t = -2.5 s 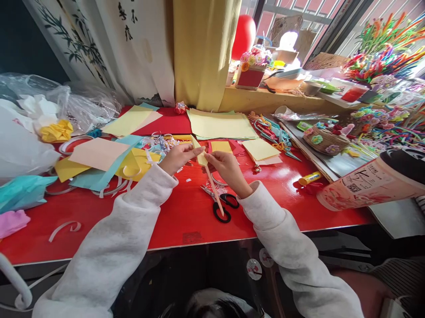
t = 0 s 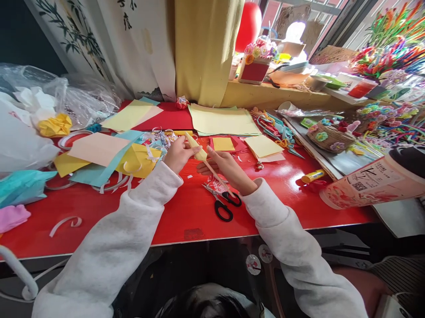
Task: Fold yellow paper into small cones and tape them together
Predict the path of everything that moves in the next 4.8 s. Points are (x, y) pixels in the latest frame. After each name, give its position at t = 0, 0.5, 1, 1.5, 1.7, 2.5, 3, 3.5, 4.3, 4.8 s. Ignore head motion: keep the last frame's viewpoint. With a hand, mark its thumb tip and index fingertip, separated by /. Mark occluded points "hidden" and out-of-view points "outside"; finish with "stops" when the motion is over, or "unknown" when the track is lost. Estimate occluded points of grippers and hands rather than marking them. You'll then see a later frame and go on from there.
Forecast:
yellow paper cone on a pink stem: (199, 153) (197, 143) (197, 143) (198, 142) (196, 139) (188, 142) (232, 108) (216, 115) (215, 117) (222, 118)
left hand: (206, 147)/(197, 143) (206, 147)/(202, 151) (201, 139)/(197, 144) (195, 127)/(208, 138) (202, 139)/(201, 139) (181, 119)/(188, 127) (218, 153)/(217, 157) (219, 160)/(216, 168) (220, 161)/(214, 169) (220, 163)/(216, 168)
right hand: (206, 149)/(202, 162) (204, 152)/(201, 164) (202, 158)/(201, 167) (209, 155)/(205, 162) (209, 153)/(203, 161) (200, 166)/(196, 172) (219, 142)/(209, 141) (210, 151)/(200, 151) (209, 151)/(202, 158) (212, 148)/(206, 158)

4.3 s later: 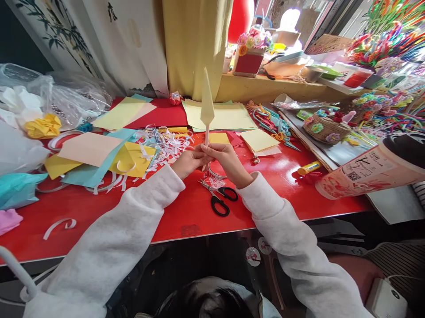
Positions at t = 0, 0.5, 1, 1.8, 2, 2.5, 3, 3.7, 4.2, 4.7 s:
yellow paper cone on a pink stem: (207, 111) (215, 112) (207, 111) (198, 127) (226, 107) (214, 113) (220, 114) (217, 120) (218, 112) (212, 114)
left hand: (215, 156)/(209, 165) (215, 159)/(211, 164) (216, 163)/(211, 166) (214, 157)/(210, 159) (214, 157)/(213, 154) (207, 155)/(211, 149) (205, 146)/(204, 149) (211, 150)/(209, 150) (208, 148)/(207, 153) (204, 141)/(201, 151)
right hand: (203, 147)/(196, 154) (205, 143)/(200, 154) (203, 149)/(206, 162) (206, 147)/(208, 158) (209, 144)/(205, 144) (211, 142)/(199, 145) (203, 142)/(200, 152) (210, 141)/(204, 148) (206, 141)/(202, 153) (204, 149)/(205, 160)

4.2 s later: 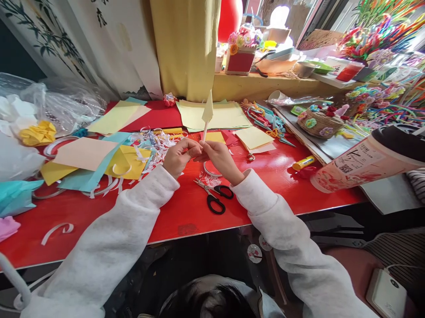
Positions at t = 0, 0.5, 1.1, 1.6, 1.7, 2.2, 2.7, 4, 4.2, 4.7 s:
yellow paper cone on a pink stem: (208, 112) (202, 115) (207, 119) (225, 129) (227, 128) (229, 132) (223, 125) (203, 121) stops
left hand: (200, 148)/(200, 153) (196, 142)/(194, 151) (196, 143)/(195, 150) (193, 138)/(188, 135) (196, 142)/(183, 137) (195, 145)/(194, 136) (198, 148)/(199, 141) (197, 149)/(197, 146) (200, 151)/(200, 147) (201, 156)/(201, 147)
right hand: (198, 141)/(195, 153) (197, 149)/(198, 160) (198, 150)/(196, 154) (199, 143)/(199, 147) (199, 142)/(199, 146) (200, 145)/(197, 146) (199, 147)/(196, 146) (198, 150)/(192, 152) (200, 149)/(197, 153) (201, 149)/(202, 156)

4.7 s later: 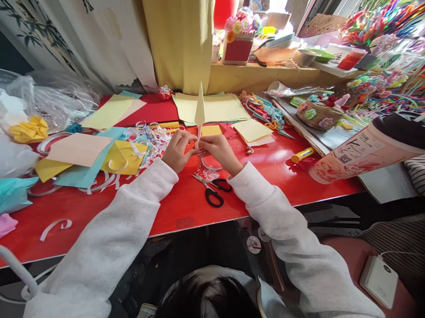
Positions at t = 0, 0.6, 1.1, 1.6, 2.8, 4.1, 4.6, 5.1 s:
yellow paper cone on a pink stem: (200, 114) (198, 117) (202, 120) (209, 116) (197, 136) stops
thin roll of white tape: (211, 162) (211, 162) (211, 162) (211, 162) (218, 153) (216, 154) (238, 145) (223, 139)
left hand: (198, 149)/(198, 140) (193, 148)/(198, 142) (195, 147)/(196, 137) (196, 142)/(191, 139) (192, 143)/(196, 141) (195, 144)/(197, 146) (190, 144)/(193, 141) (189, 132)/(186, 131)
right hand: (198, 142)/(199, 149) (195, 144)/(196, 150) (196, 142)/(196, 147) (194, 137)/(198, 141) (202, 145)/(200, 148) (199, 144)/(201, 152) (222, 124)/(222, 131) (229, 121)/(217, 119)

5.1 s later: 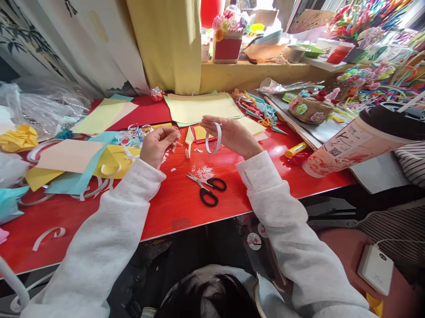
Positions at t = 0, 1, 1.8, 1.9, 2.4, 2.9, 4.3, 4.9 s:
thin roll of white tape: (213, 139) (187, 154) (173, 157) (174, 152) (211, 154) hidden (217, 150) (217, 150)
left hand: (179, 133)/(177, 132) (160, 114)/(179, 146) (140, 110)/(163, 144) (135, 106)/(162, 134) (168, 124)/(168, 125) (186, 143)/(190, 139) (190, 157)/(189, 153) (192, 153)/(192, 158)
right hand: (218, 121)/(206, 119) (209, 118)/(182, 131) (191, 169)/(180, 165) (191, 156)/(179, 149) (203, 149)/(211, 147) (191, 139)/(187, 152) (199, 130)/(205, 137) (194, 148)/(198, 152)

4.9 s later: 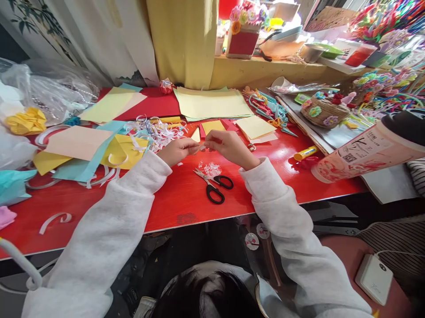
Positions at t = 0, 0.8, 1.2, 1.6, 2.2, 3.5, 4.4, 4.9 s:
black-handled scissors: (212, 183) (212, 183) (212, 183) (212, 183) (212, 183) (238, 178) (225, 170) (248, 159)
left hand: (202, 148)/(201, 153) (201, 150)/(203, 156) (202, 150)/(204, 156) (206, 153)/(205, 157) (204, 148)/(202, 158) (210, 141)/(208, 148) (218, 151)/(210, 152) (208, 146)/(203, 145)
right hand: (205, 143)/(208, 148) (204, 144)/(206, 149) (203, 146)/(206, 149) (203, 145)/(206, 149) (210, 132)/(208, 135) (238, 199)/(224, 174) (222, 185)/(216, 167) (237, 169)/(235, 160)

